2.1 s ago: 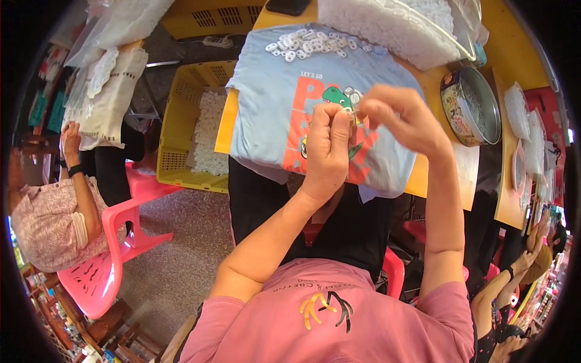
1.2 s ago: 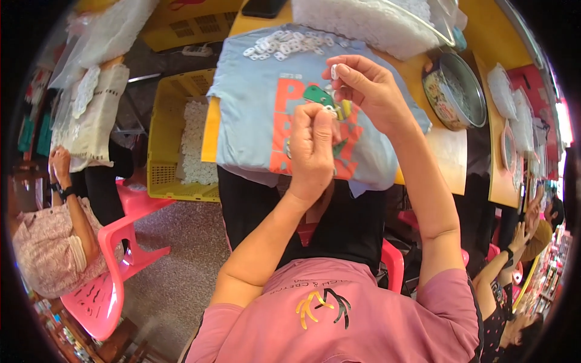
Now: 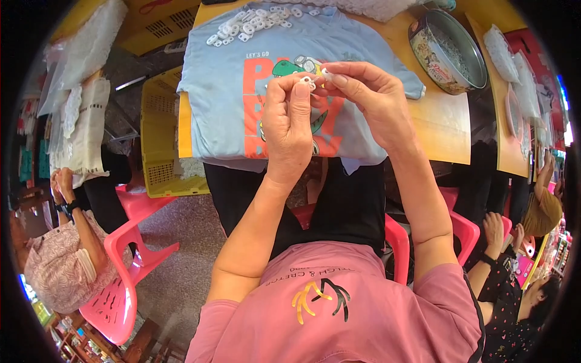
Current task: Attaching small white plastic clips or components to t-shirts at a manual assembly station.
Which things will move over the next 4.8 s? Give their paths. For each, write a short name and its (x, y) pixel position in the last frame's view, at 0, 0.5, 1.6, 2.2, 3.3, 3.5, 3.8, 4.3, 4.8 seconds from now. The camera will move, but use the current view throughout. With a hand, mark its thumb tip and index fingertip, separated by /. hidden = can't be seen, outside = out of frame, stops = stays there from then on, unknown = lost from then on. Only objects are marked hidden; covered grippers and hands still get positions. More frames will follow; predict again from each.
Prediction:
right hand: (339, 78)/(328, 68) (335, 84)/(328, 67) (341, 74)/(326, 66) (336, 77)/(326, 65) (332, 76)/(323, 64) (333, 76)/(323, 64) (331, 77)/(320, 65) (334, 73)/(320, 66) (325, 81)/(317, 68)

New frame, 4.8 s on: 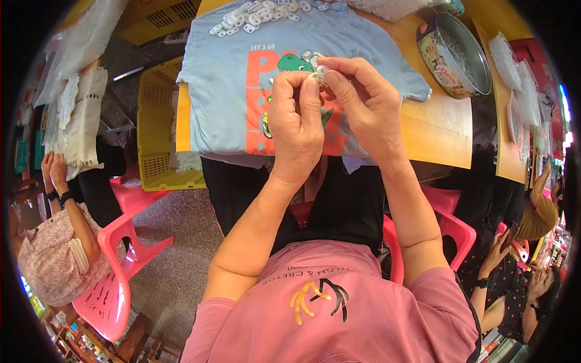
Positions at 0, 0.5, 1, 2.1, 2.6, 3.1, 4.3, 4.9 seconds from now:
small white plastic clip half: (314, 77) (312, 79) (304, 76) (305, 83) (313, 96) (293, 65) hidden hidden
small white plastic clip half: (322, 73) (319, 76) (311, 70) (306, 75) (314, 92) (292, 61) hidden hidden
small white plastic clip half: hidden hidden hidden hidden hidden hidden (295, 42) (323, 67)
left hand: (315, 82)/(315, 84) (312, 85)/(313, 89) (304, 81)/(306, 85) (294, 88)/(298, 56) (313, 107)/(327, 78) (279, 73)/(303, 50) (293, 73)/(291, 63) (320, 85)/(311, 67)
right hand: (331, 77)/(324, 63) (328, 80)/(322, 66) (319, 76)/(311, 62) (323, 73)/(304, 68) (329, 88)/(300, 89) (301, 52)/(287, 42) (297, 33)/(295, 40) (341, 68)/(329, 62)

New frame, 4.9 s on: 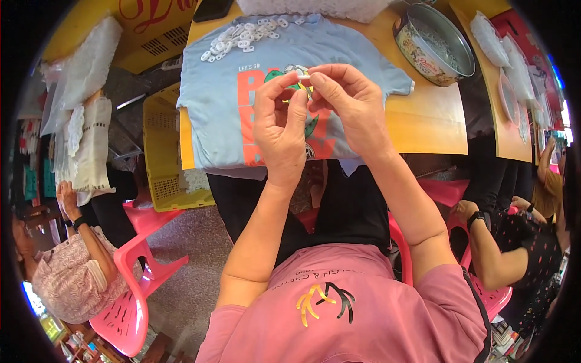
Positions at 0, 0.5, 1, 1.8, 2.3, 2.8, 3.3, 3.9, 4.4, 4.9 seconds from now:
small white plastic clip half: (303, 78) (308, 86) (325, 98) (310, 100) (300, 98) (294, 95) (297, 92) (300, 92) stops
left hand: (303, 95)/(293, 80) (306, 97)/(307, 79) (322, 105)/(323, 100) (305, 106)/(305, 100) (294, 103)/(294, 95) (289, 101)/(286, 91) (292, 100)/(291, 91) (294, 99)/(294, 91) stops
right hand: (319, 77)/(309, 73) (322, 89)/(313, 81) (336, 104)/(332, 94) (369, 90)/(358, 77) (373, 94)/(364, 84) (330, 91)/(328, 82) (330, 85)/(335, 81) (342, 89)/(348, 85) (343, 90)/(348, 86) (337, 91)/(344, 87)

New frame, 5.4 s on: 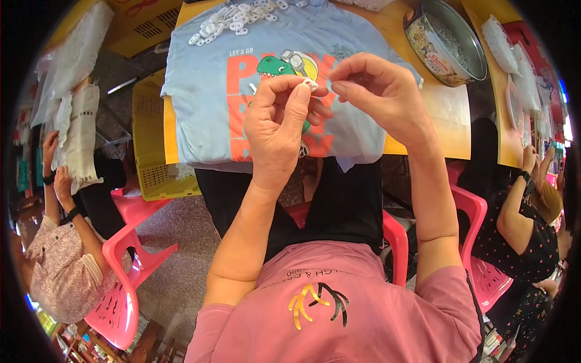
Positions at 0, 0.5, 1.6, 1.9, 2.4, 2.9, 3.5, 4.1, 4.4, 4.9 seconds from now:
tiny metal spring: (329, 80) (318, 84) stops
right hand: (340, 84)/(336, 76) (327, 79)/(315, 70) (326, 77)/(321, 75) (328, 77)/(320, 76) (327, 80)/(322, 77) (326, 80)/(321, 75) (322, 83)/(324, 82) (328, 88)/(322, 72) (329, 87)/(333, 75) (324, 85)/(329, 81)

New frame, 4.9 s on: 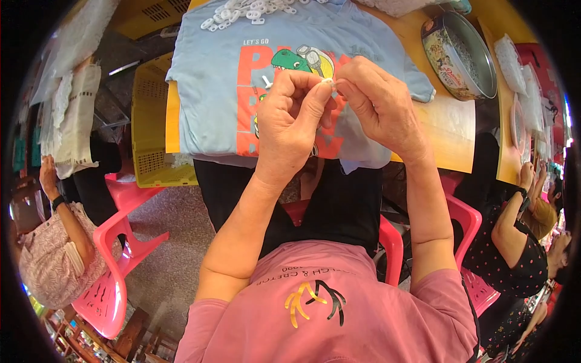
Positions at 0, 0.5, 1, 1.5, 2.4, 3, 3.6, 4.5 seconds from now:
small white plastic clip half: (328, 82) (329, 82) (327, 79) (328, 81) (331, 83) (314, 79) stops
small white plastic clip half: hidden hidden hidden hidden hidden (253, 17) (332, 31) (332, 66)
left hand: (327, 88)/(324, 88) (330, 88)/(326, 90) (324, 84)/(321, 85) (327, 88)/(324, 89) (330, 90)/(328, 92) (312, 82)/(311, 81) (308, 80)/(306, 80) (312, 83)/(310, 83)
right hand: (341, 86)/(346, 83) (340, 89)/(341, 82) (349, 81)/(348, 72) (346, 85)/(351, 78) (345, 88)/(345, 87) (263, 14)/(261, 9) (347, 30)/(333, 29) (345, 71)/(334, 59)

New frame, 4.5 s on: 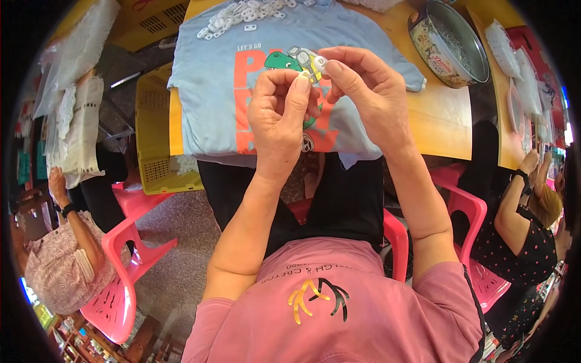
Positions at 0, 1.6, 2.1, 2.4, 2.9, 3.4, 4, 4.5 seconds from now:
small white plastic clip half: (307, 74) hidden (304, 75) (304, 75) (295, 73) (309, 77) stops
small white plastic clip half: (320, 64) (322, 64) (320, 66) (321, 67) (323, 78) (316, 65) (324, 65) (321, 65)

